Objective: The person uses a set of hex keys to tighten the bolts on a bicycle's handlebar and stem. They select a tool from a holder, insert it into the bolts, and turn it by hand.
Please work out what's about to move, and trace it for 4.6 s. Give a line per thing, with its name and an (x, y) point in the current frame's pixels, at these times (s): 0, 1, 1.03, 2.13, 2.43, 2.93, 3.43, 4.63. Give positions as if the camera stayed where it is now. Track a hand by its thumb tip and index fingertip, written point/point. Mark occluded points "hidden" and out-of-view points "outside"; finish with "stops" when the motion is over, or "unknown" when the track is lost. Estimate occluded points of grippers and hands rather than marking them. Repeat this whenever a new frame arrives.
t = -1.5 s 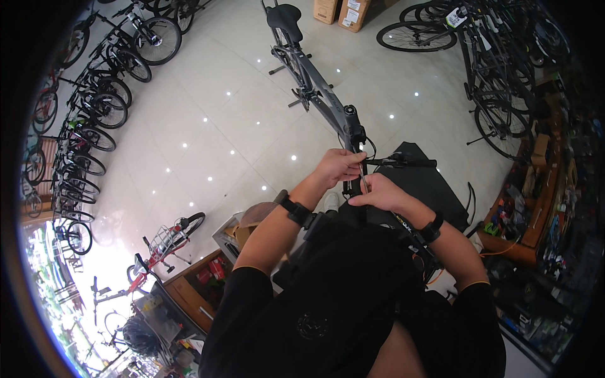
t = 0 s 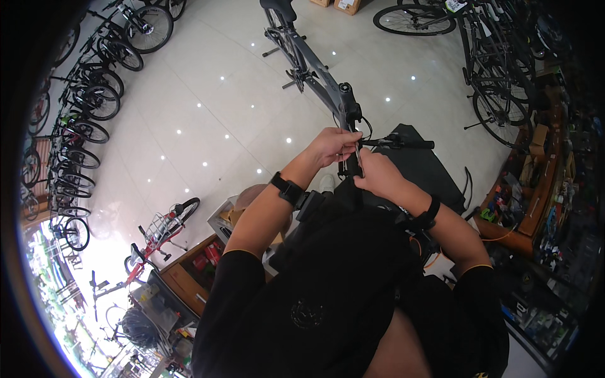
left hand: (361, 134)/(355, 140) (360, 131)/(354, 140) (360, 132)/(356, 140) (360, 135)/(357, 142) (354, 133)/(358, 139) (354, 134)/(356, 137) (347, 127)/(344, 117) (351, 127)/(353, 118)
right hand: (358, 172)/(362, 164) (359, 164)/(362, 169) (358, 166)/(362, 171) (357, 166)/(353, 171) (362, 156)/(357, 166) (356, 154)/(352, 162) (355, 154)/(353, 159) (368, 149)/(366, 156)

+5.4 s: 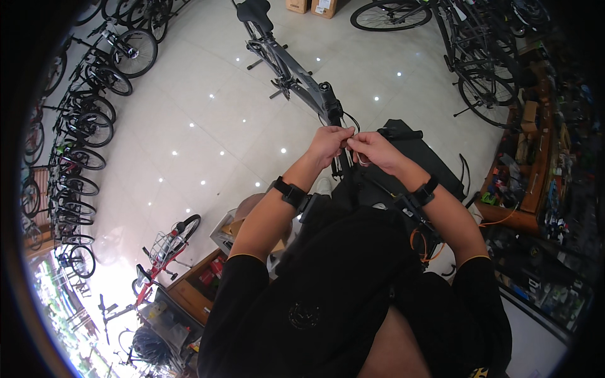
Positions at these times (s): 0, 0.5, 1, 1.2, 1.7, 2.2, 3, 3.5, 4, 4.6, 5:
right hand: (350, 144)/(352, 154) (353, 154)/(355, 161) (346, 166)/(355, 161) (352, 161)/(351, 163) (355, 156)/(355, 159) (351, 166)/(356, 164) (363, 154)/(352, 155) (351, 169)/(361, 157) (360, 156)/(353, 158) (365, 159)/(366, 157) (362, 147)/(358, 159)

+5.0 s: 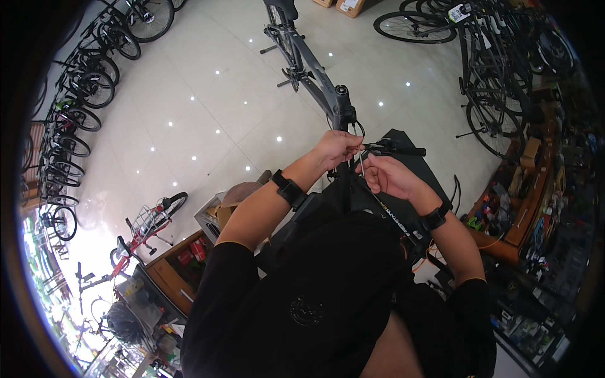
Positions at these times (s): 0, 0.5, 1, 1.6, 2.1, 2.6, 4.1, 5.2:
silver L-shaped hex key: (362, 164) (361, 159) (359, 160) (360, 154) (358, 157) (350, 146) stops
left hand: (362, 137)/(361, 142) (361, 137)/(362, 143) (354, 136)/(351, 137) (350, 130)/(354, 122) (350, 128)/(355, 121) (331, 107)/(354, 118) (343, 109)/(356, 118) (344, 110)/(357, 119)
right hand: (368, 160)/(362, 170) (363, 155)/(361, 161) (359, 152)/(357, 159) (360, 149)/(358, 156) (357, 155)/(351, 163) (349, 143)/(345, 151) (341, 160)/(340, 167) (344, 167)/(339, 170)

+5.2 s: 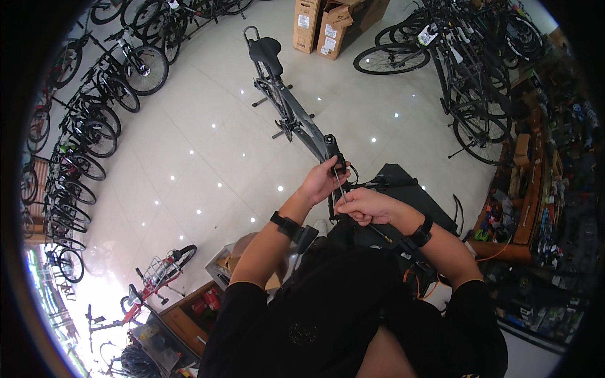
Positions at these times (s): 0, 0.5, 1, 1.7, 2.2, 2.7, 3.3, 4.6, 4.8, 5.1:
right hand: (341, 208)/(337, 212) (344, 202)/(349, 209) (344, 199)/(338, 207) (353, 193)/(341, 194) (339, 217)/(344, 209) (335, 209)/(337, 208) (335, 183)/(338, 190) (341, 180)/(339, 187) (338, 181)/(339, 188) (336, 180)/(341, 187)

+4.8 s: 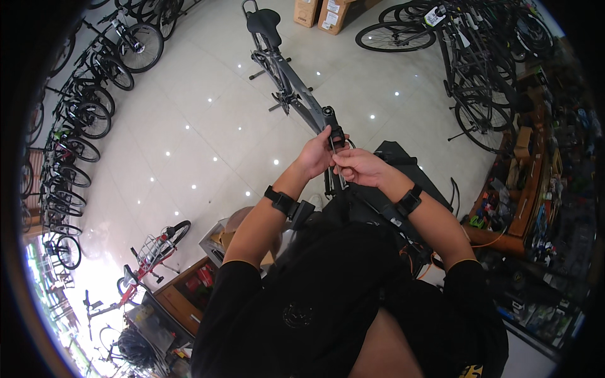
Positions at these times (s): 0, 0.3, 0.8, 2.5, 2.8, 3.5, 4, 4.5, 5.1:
silver L-shaped hex key: (337, 163) (338, 163) (340, 164) (348, 186) (374, 198) (351, 298) (309, 311) (294, 303) (346, 290)
black stem faceplate: (337, 139) (337, 140) (337, 138) (335, 166) (330, 187) (329, 313) (261, 357) (240, 375) outside
left hand: (327, 126)/(346, 136) (326, 127)/(346, 136) (325, 126)/(346, 135) (323, 154)/(342, 162) (320, 174)/(339, 182) (317, 314)/(337, 308) (258, 361)/(265, 354) (240, 376)/(242, 373) outside
right hand: (334, 155)/(336, 162) (332, 154)/(338, 162) (336, 154)/(333, 160) (340, 173)/(339, 181) (370, 186)/(368, 193) (340, 306)/(349, 301) (300, 312)/(309, 311) (287, 304)/(296, 304) (341, 291)/(347, 292)

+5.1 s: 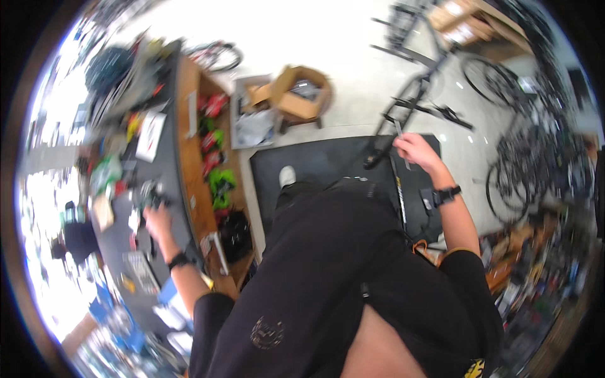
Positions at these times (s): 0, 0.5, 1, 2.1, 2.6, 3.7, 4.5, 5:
silver L-shaped hex key: (402, 144) (456, 161) (480, 148) (489, 125) (487, 96) hidden hidden hidden
black handlebar with grips and brake levers: (430, 111) (430, 111) (430, 111) (458, 115) (468, 106) (439, 98) (431, 88) (441, 87)
left hand: (162, 202)/(152, 203) (266, 141)/(258, 136) (317, 122)/(310, 118) (365, 95)/(358, 91) (470, 121)/(466, 110) (439, 46)/(440, 65) (403, 47)/(400, 58) (440, 81)/(445, 76)
right hand: (397, 141)/(399, 148) (452, 157)/(449, 159) (474, 139)/(477, 150) (484, 120)/(484, 126) (486, 99)/(490, 105) (473, 146)/(483, 138) (490, 125)/(496, 121) (495, 129)/(497, 127)

